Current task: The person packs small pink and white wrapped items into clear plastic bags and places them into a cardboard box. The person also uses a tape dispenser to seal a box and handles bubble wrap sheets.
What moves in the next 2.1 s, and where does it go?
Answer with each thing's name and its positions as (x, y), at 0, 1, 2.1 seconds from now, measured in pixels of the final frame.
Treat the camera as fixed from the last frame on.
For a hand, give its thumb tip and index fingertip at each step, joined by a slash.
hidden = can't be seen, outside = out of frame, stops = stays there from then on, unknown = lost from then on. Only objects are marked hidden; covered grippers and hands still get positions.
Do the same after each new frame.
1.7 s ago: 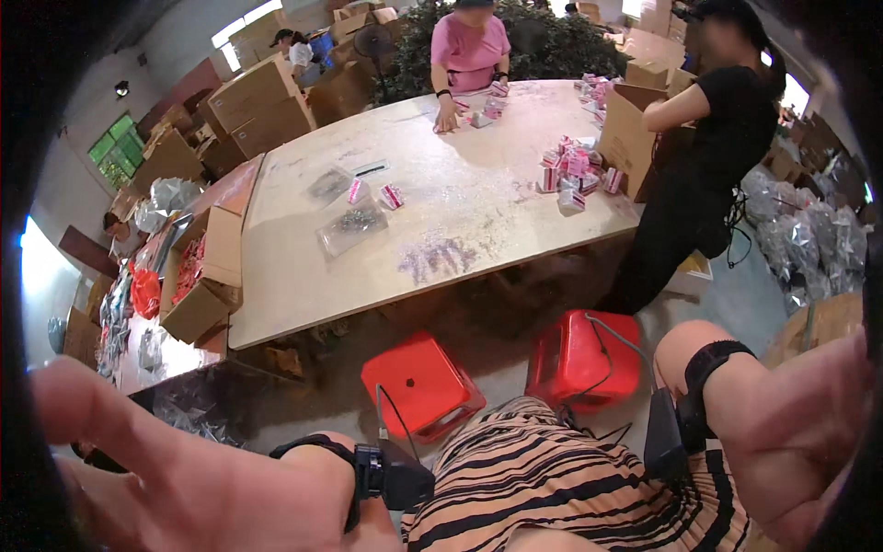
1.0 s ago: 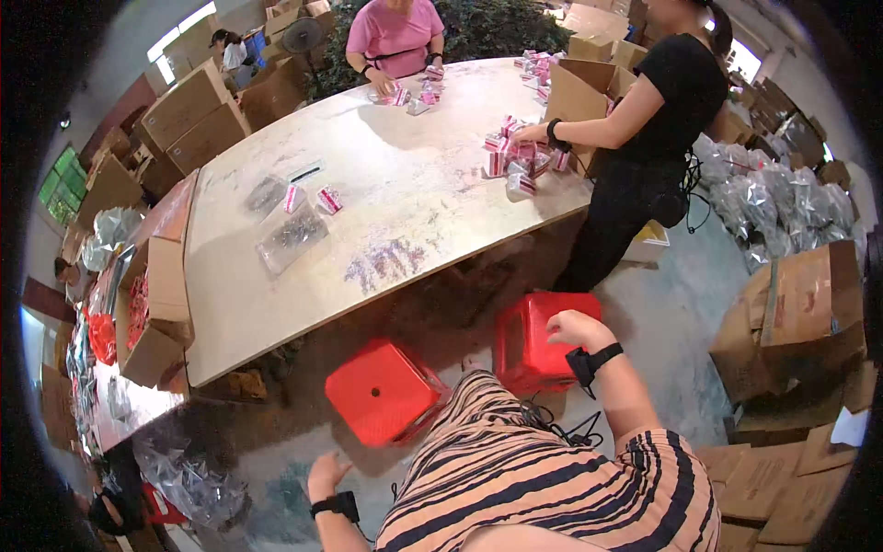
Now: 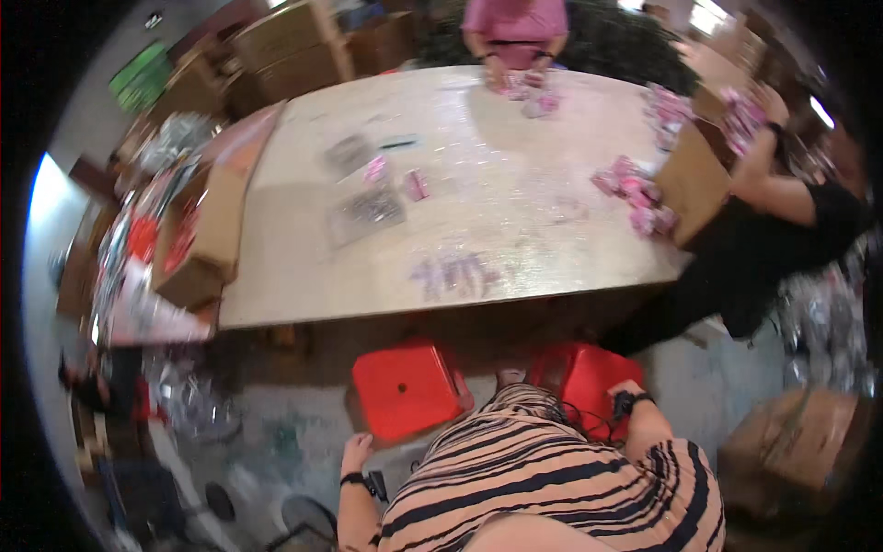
left hand: (372, 436)/(372, 436) (375, 480)/(374, 480) (382, 447)/(377, 448)
right hand: (611, 394)/(609, 394) (463, 217)/(464, 189) (382, 178)/(384, 169)

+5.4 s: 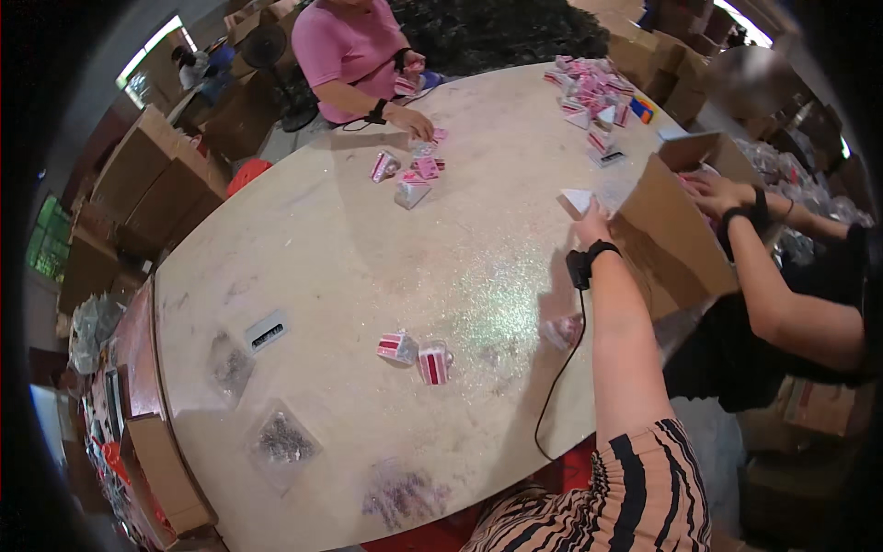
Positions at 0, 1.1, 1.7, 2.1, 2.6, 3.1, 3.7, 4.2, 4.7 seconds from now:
pink and white cake slice ornament: (577, 201) (412, 292) (408, 329) (412, 321) stops
pink and white cake slice ornament: (561, 331) (561, 331) (561, 331) (561, 331) (561, 331) (561, 331) (512, 339) (478, 351) (479, 348)
left hand: outside (387, 538)/(382, 536) (339, 517)/(350, 519) (339, 503)/(359, 511) (337, 506)/(352, 518) (331, 506)/(357, 518) (336, 497)/(353, 503) (335, 502)/(353, 506) (331, 506)/(349, 509)
right hand: (572, 225)/(592, 197) (423, 291)/(415, 276) (408, 340)/(406, 314) (405, 368)/(409, 327) (416, 367)/(411, 332) (458, 342)/(466, 303) (514, 352)/(521, 322) (478, 369)/(481, 332) (567, 199)/(589, 184)

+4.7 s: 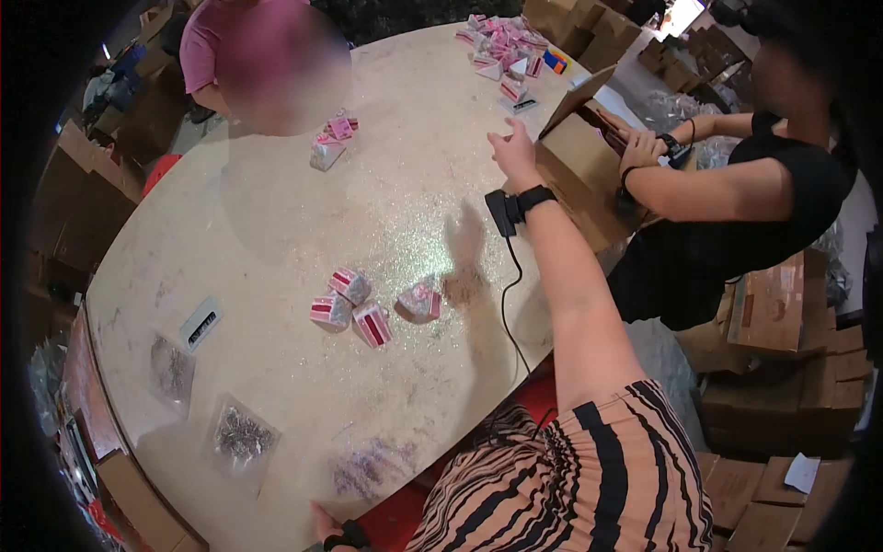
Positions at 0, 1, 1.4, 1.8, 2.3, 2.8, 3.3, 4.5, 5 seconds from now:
right hand: (499, 146)/(520, 132) (484, 286)/(487, 276) (541, 279)/(542, 275) (567, 284)/(572, 278) (566, 281)/(565, 270) (586, 291)/(592, 273) (565, 308)/(565, 289) (546, 313)/(543, 302) (581, 371)/(581, 360)

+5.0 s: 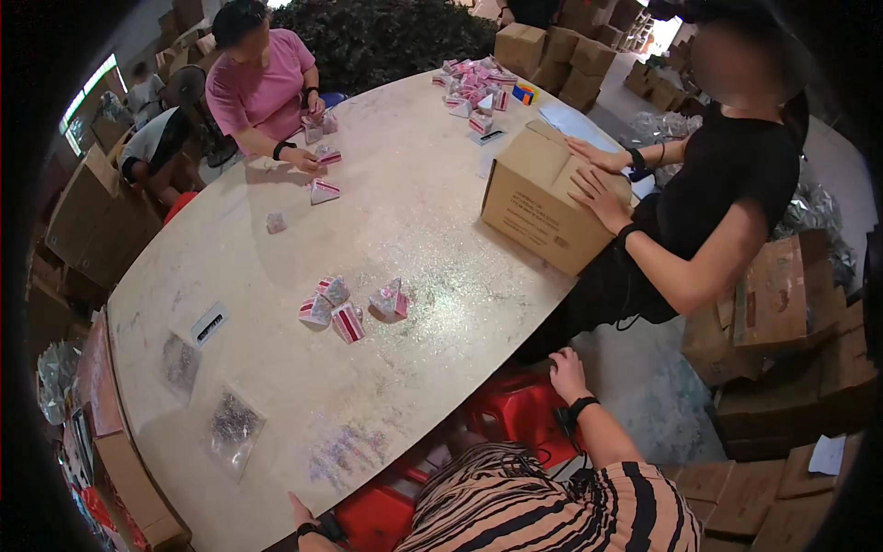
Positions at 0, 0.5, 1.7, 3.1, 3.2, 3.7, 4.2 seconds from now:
left hand: (285, 489)/(303, 492) (285, 515)/(308, 512) (499, 374)/(513, 374) (497, 356)/(506, 348) stops
right hand: (553, 368)/(552, 357) (553, 351)/(552, 332) (501, 319)/(492, 305) (512, 361)/(501, 338) (511, 359)/(501, 335) (511, 363)/(497, 342) (525, 361)/(510, 350)

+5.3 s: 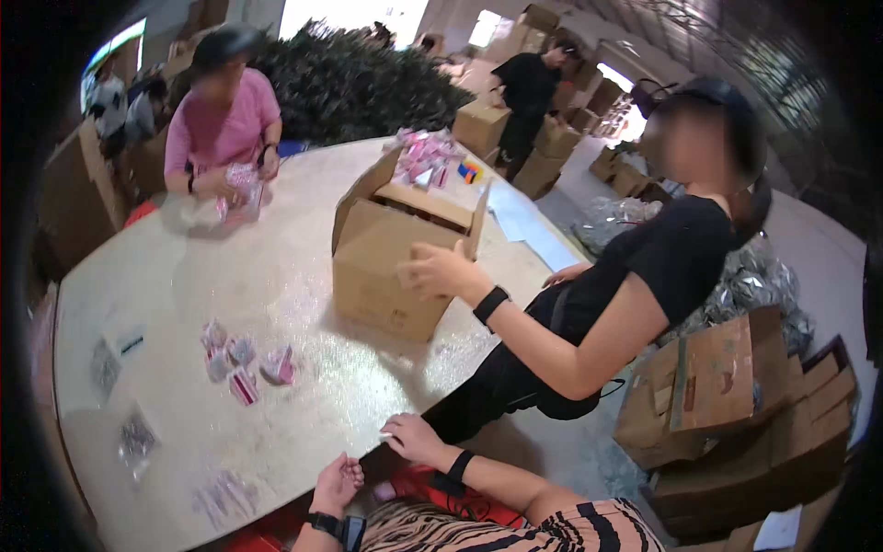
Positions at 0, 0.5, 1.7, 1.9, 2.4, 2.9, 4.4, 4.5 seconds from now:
left hand: (342, 452)/(353, 462) (299, 402)/(319, 405) (262, 389)/(291, 385) (300, 415)/(322, 428) (329, 397)/(345, 395) (320, 397)/(342, 393) (311, 395)/(348, 393) (310, 395)/(348, 393)
right hand: (389, 438)/(386, 431) (341, 404)/(327, 409) (361, 374)/(336, 375) (373, 373)/(345, 376) (353, 389)/(322, 386) (388, 400)/(389, 376) (343, 426)/(340, 422) (344, 427)/(341, 423)

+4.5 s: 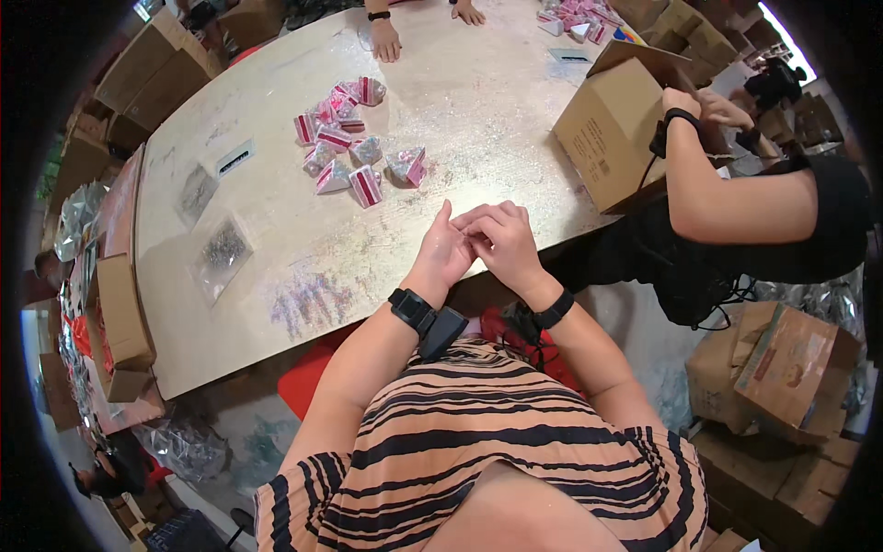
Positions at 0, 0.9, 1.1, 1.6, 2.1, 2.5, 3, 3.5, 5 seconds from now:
clear plastic bag of thin metal pins: (196, 193) (196, 193) (196, 193) (196, 193) (196, 193) (196, 193) (196, 193) (196, 193) (257, 212)
left hand: (445, 202)/(487, 207) (448, 210)/(494, 215) (441, 218)/(483, 222) (444, 285)/(449, 288) (329, 309)/(342, 306) (272, 321)/(282, 317) (249, 285)/(241, 279) (249, 270)/(250, 268) (234, 255)/(236, 251)
right hand: (477, 238)/(476, 233) (499, 218)/(496, 218) (503, 210)/(501, 211) (463, 235)/(466, 238) (314, 256)/(319, 257) (219, 238)/(225, 235) (309, 208)/(306, 198) (352, 232)/(329, 198) (297, 205)/(308, 200)

